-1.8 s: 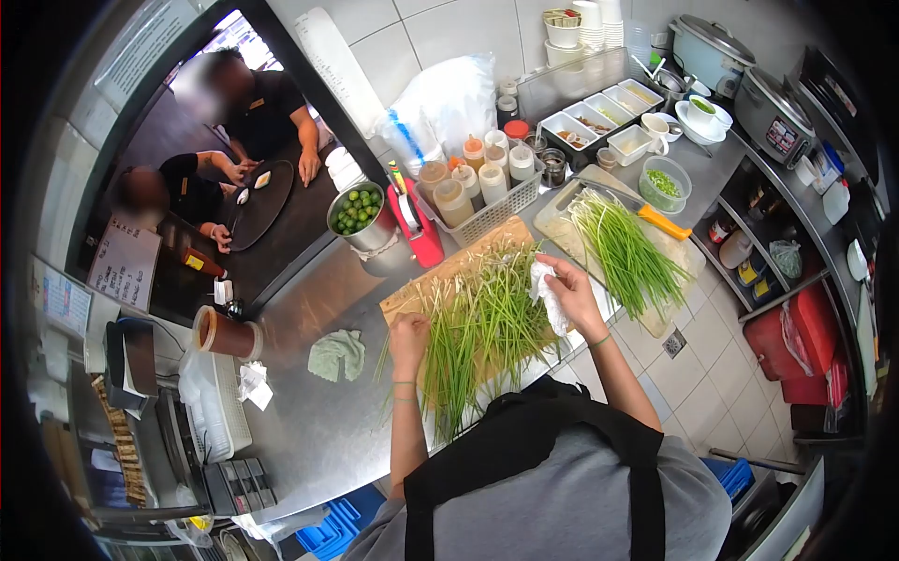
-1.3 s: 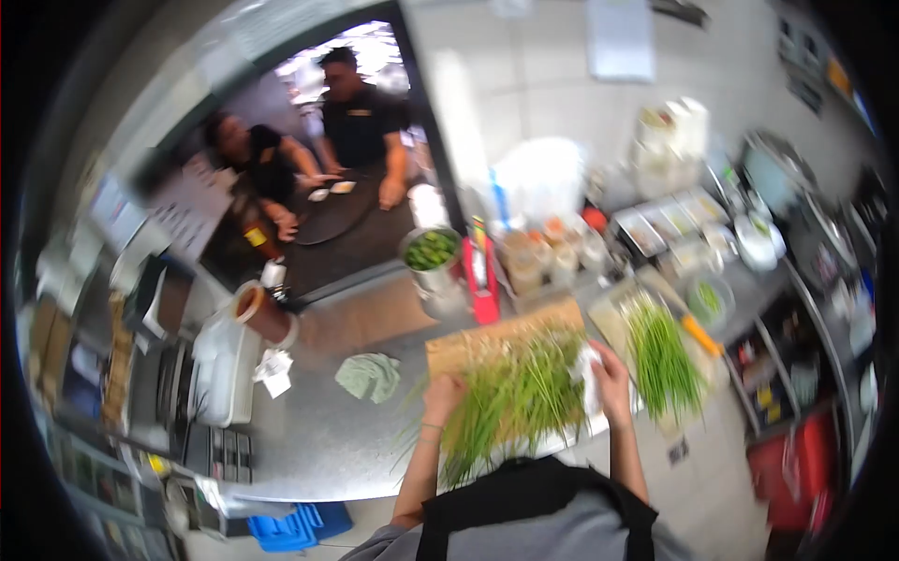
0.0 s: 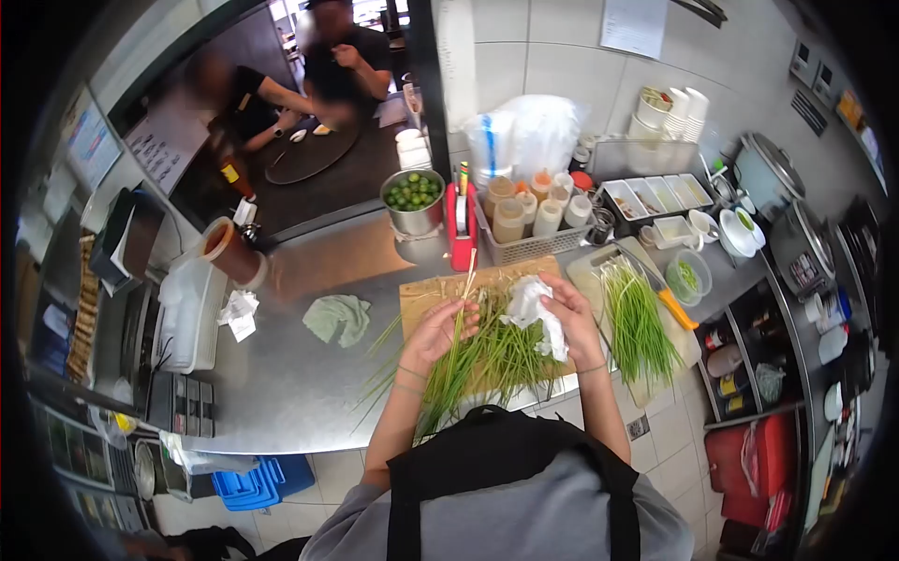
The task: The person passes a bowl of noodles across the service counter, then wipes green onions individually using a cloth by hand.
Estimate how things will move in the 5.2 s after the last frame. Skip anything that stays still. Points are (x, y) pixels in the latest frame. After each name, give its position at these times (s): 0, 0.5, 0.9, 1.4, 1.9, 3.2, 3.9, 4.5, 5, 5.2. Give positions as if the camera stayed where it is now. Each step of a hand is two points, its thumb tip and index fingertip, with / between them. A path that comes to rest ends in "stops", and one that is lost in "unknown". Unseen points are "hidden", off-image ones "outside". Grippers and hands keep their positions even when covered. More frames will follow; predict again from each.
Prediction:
white wiping cloth: (534, 311) (519, 310) (512, 318) (546, 305) (539, 304) (549, 305) (529, 310) (529, 334) (550, 311) (560, 308)
green onion stalks: (459, 323) (486, 323) (483, 315) (436, 334) (495, 321) (490, 318) (516, 291) (503, 293) (447, 288) (410, 319)
left hand: (457, 304)/(466, 302) (480, 308)/(487, 306) (489, 305)/(492, 303) (444, 301)/(440, 297) (507, 314)/(506, 310) (496, 320)/(498, 319) (518, 277)/(518, 275) (460, 244)/(464, 243) (408, 256)/(413, 250) (402, 265)/(407, 266)
right hand: (540, 300)/(540, 276) (520, 293)/(530, 276) (504, 302)/(513, 281) (540, 287)/(551, 268) (539, 290)/(545, 268) (543, 284)/(539, 277) (527, 296)/(535, 272) (530, 327)/(536, 300) (561, 302)/(574, 283) (553, 313)/(557, 295)

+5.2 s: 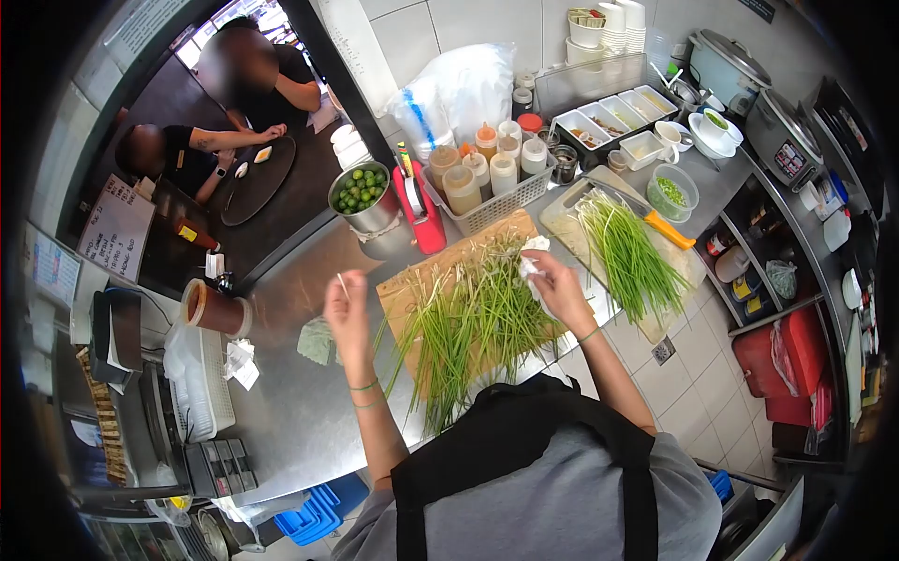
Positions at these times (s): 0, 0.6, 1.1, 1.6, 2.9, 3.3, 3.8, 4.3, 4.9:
white wiping cloth: (535, 269) (537, 290) (521, 307) (524, 309) (508, 279) (510, 276) (524, 300) (513, 309) (511, 285)
green onion stalks: (379, 330) (399, 347) (487, 288) (494, 289) (469, 316) (453, 338) (471, 301) (486, 297) (475, 311)
left hand: (354, 278)/(361, 277) (409, 328)/(404, 331) (487, 299)/(483, 297) (491, 295)/(491, 291) (469, 317)/(469, 313) (451, 340)/(450, 337) (469, 299)/(476, 300) (490, 293)/(494, 293) (476, 308)/(484, 307)
right hand: (530, 276)/(528, 256) (533, 274)/(527, 263) (501, 287)/(499, 282) (501, 291)/(503, 292) (526, 268)/(530, 268) (524, 256)/(526, 256) (502, 281)/(496, 274) (497, 286)/(496, 286) (513, 258)/(514, 257)

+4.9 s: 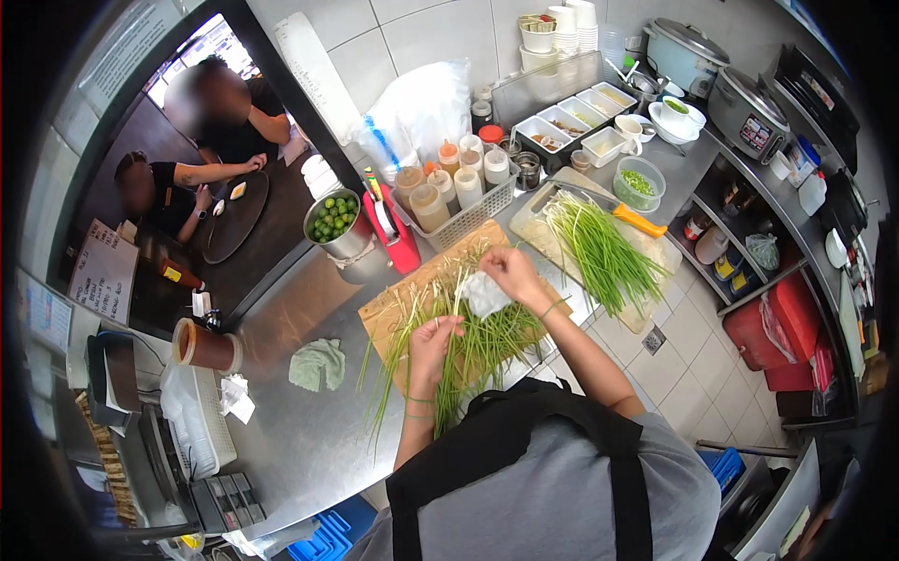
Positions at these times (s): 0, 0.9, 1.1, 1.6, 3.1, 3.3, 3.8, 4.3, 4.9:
white wiping cloth: (485, 293) (498, 280) (504, 268) (488, 306) (498, 291) (481, 314) (478, 306) (466, 307) (507, 273)
green onion stalks: (452, 323) (437, 310) (446, 300) (471, 299) (455, 306) (461, 299) (449, 278) (411, 257) (429, 262)
left hand: (452, 319)/(460, 318) (435, 306)/(444, 309) (447, 298)/(454, 300) (473, 295)/(475, 296) (454, 302)/(463, 305) (468, 302)/(473, 305) (442, 259)/(455, 262) (342, 231)/(361, 228) (350, 209)/(365, 212)
right hand: (483, 267)/(485, 266) (502, 275)/(489, 258) (502, 250)/(497, 244) (483, 282)/(483, 280) (496, 267)/(487, 266) (471, 289)/(464, 290) (451, 291)/(454, 292) (464, 281)/(466, 286) (482, 297)/(482, 292)

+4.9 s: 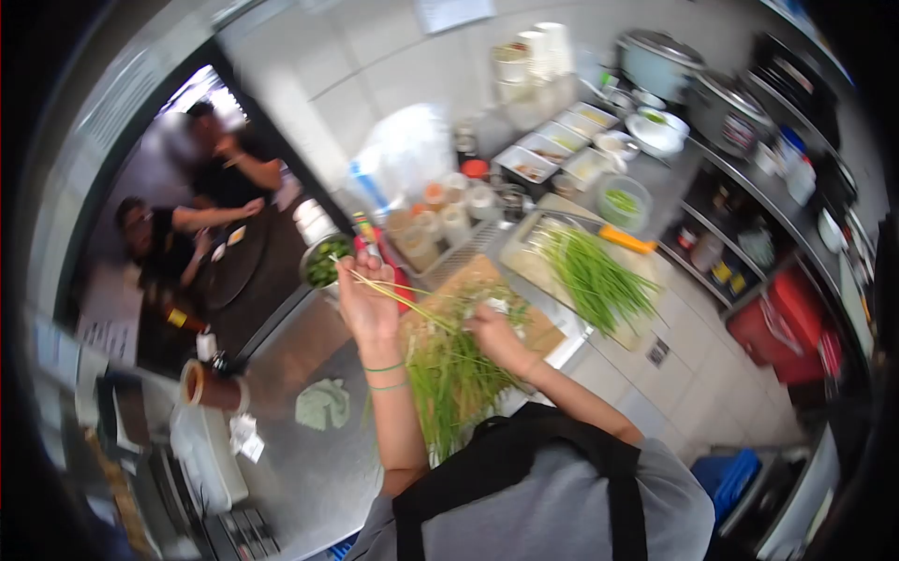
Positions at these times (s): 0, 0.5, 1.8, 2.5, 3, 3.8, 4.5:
white wiping cloth: (496, 307) (490, 314) (488, 328) (483, 335) (481, 329) (478, 353) (489, 301)
green onion stalks: (416, 306) (567, 268) hidden hidden hidden hidden hidden
green onion stalks: hidden hidden hidden (415, 355) (422, 341) (453, 343) (423, 377)
left hand: (338, 261)/(353, 263) (558, 224)/(573, 237) (393, 381)/(391, 379) (418, 353)/(414, 352) (425, 351)/(421, 349) (455, 348)/(452, 342) (425, 382)/(422, 378)
right hand: (474, 332)/(473, 327) (485, 352)/(480, 338) (491, 313)/(487, 313) (475, 319)/(477, 309) (476, 313)/(479, 314) (468, 332)/(475, 336) (491, 279)/(492, 279)

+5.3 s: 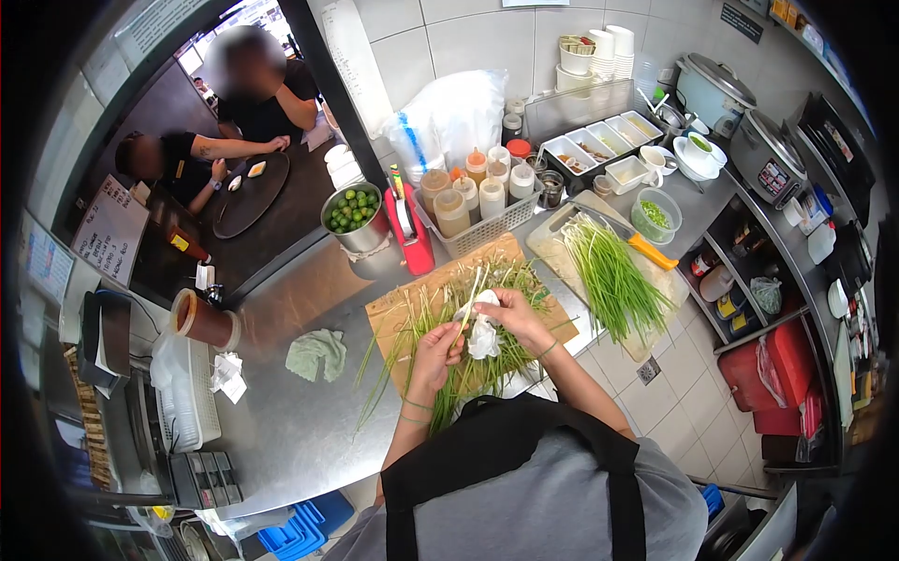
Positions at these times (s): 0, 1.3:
white wiping cloth: (482, 330) (486, 310)
right hand: (478, 307)/(477, 309) (488, 288)/(486, 288)

